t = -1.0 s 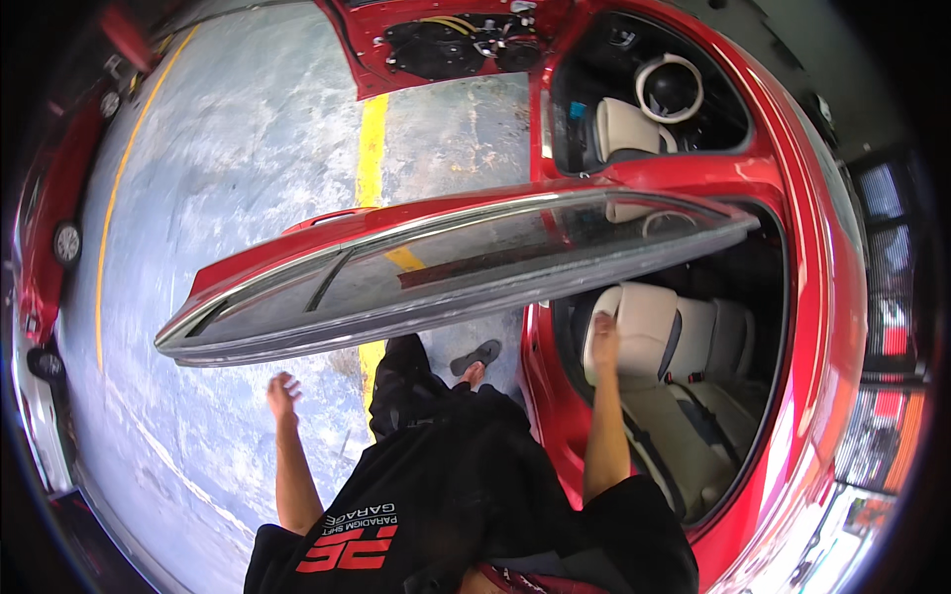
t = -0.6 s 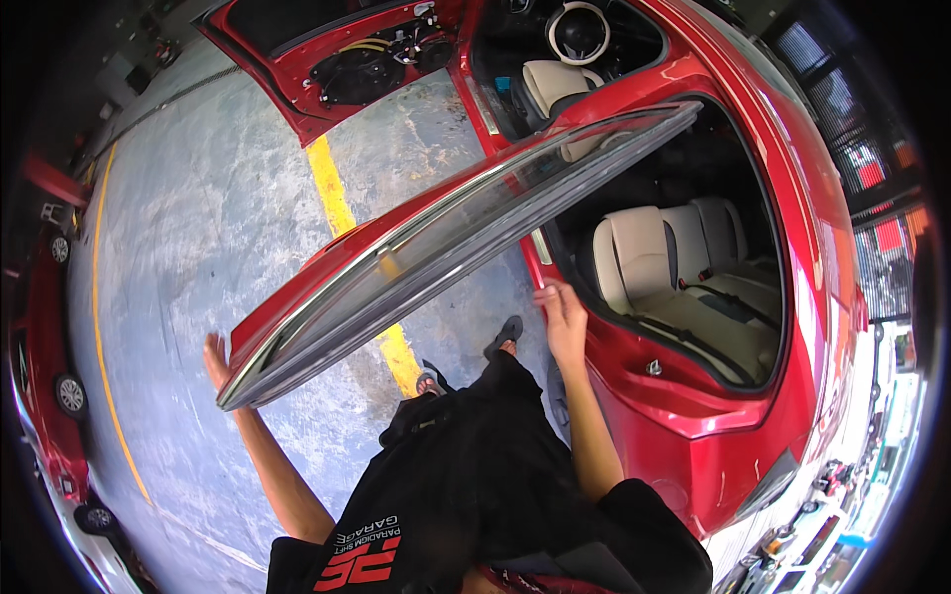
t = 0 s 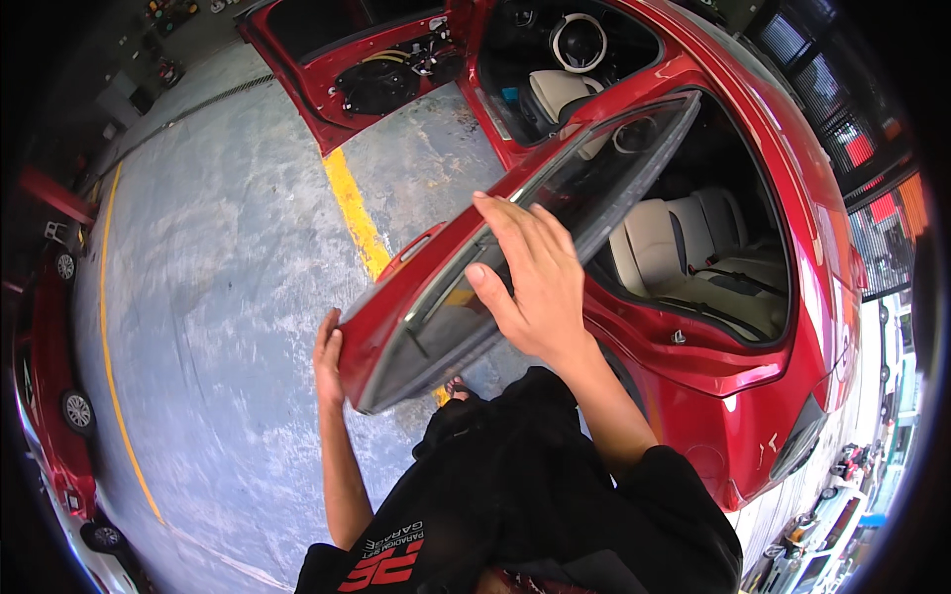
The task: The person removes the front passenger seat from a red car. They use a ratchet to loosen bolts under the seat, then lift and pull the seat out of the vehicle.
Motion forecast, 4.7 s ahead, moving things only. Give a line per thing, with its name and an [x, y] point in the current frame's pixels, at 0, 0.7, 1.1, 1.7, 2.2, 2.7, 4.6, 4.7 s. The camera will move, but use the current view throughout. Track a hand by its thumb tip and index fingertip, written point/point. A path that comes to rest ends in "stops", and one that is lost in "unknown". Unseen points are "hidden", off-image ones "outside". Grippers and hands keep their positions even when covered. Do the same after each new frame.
red rear car door with window: [483, 255] [578, 287] [611, 275] [666, 237] [653, 230] [653, 230] hidden hidden
left hand: [338, 333]/[335, 311] [493, 442]/[473, 418] [437, 440]/[422, 427] [365, 450]/[361, 452] [347, 316]/[349, 323] [360, 227]/[362, 241] [453, 111]/[449, 120] [454, 111]/[450, 120]
right hand: [471, 270]/[486, 209] [697, 349]/[718, 321] [728, 359]/[750, 334] [743, 320]/[770, 309] [502, 431]/[502, 431] [538, 183]/[542, 185] [670, 118]/[685, 113] [668, 121]/[684, 115]

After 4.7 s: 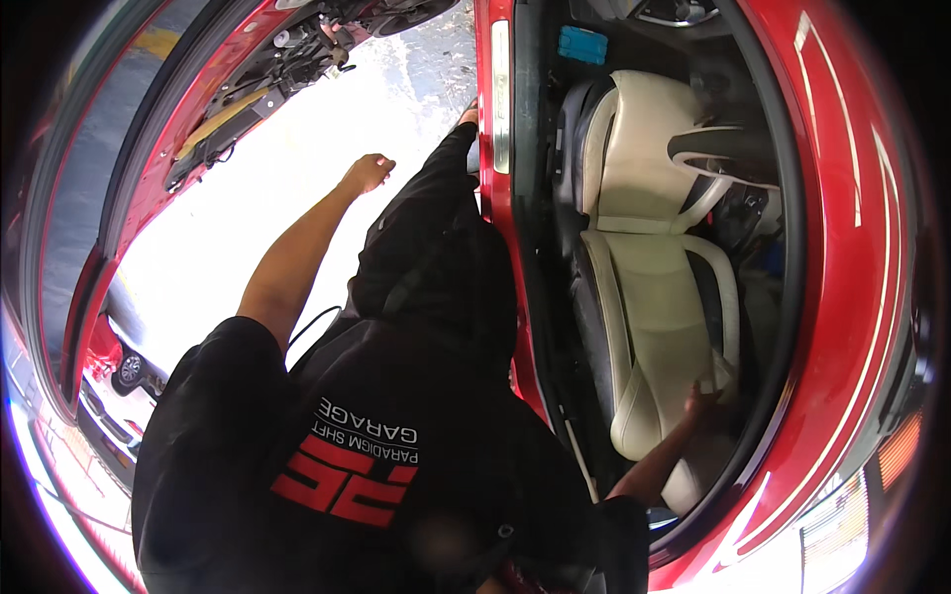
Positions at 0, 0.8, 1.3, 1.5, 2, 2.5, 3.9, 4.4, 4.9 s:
beige and black front car seat: [651, 248] [642, 213] [640, 210] [639, 206] [628, 197] [620, 193] [660, 211] [636, 222] [621, 226]
left hand: [400, 160]/[394, 168] [476, 188]/[476, 190] [488, 181]/[488, 181] [488, 177]/[490, 179] [535, 165]/[536, 159] [556, 154]/[556, 148] [553, 78]/[562, 70] [554, 79]/[556, 76] [606, 79]/[609, 79]
right hand: [698, 383]/[722, 394] [615, 69]/[632, 73] [624, 78]/[640, 88] [628, 86]/[640, 99] [637, 100]/[646, 117] [637, 106]/[644, 114] [612, 68]/[618, 76] [607, 85]/[624, 77] [597, 107]/[624, 120]

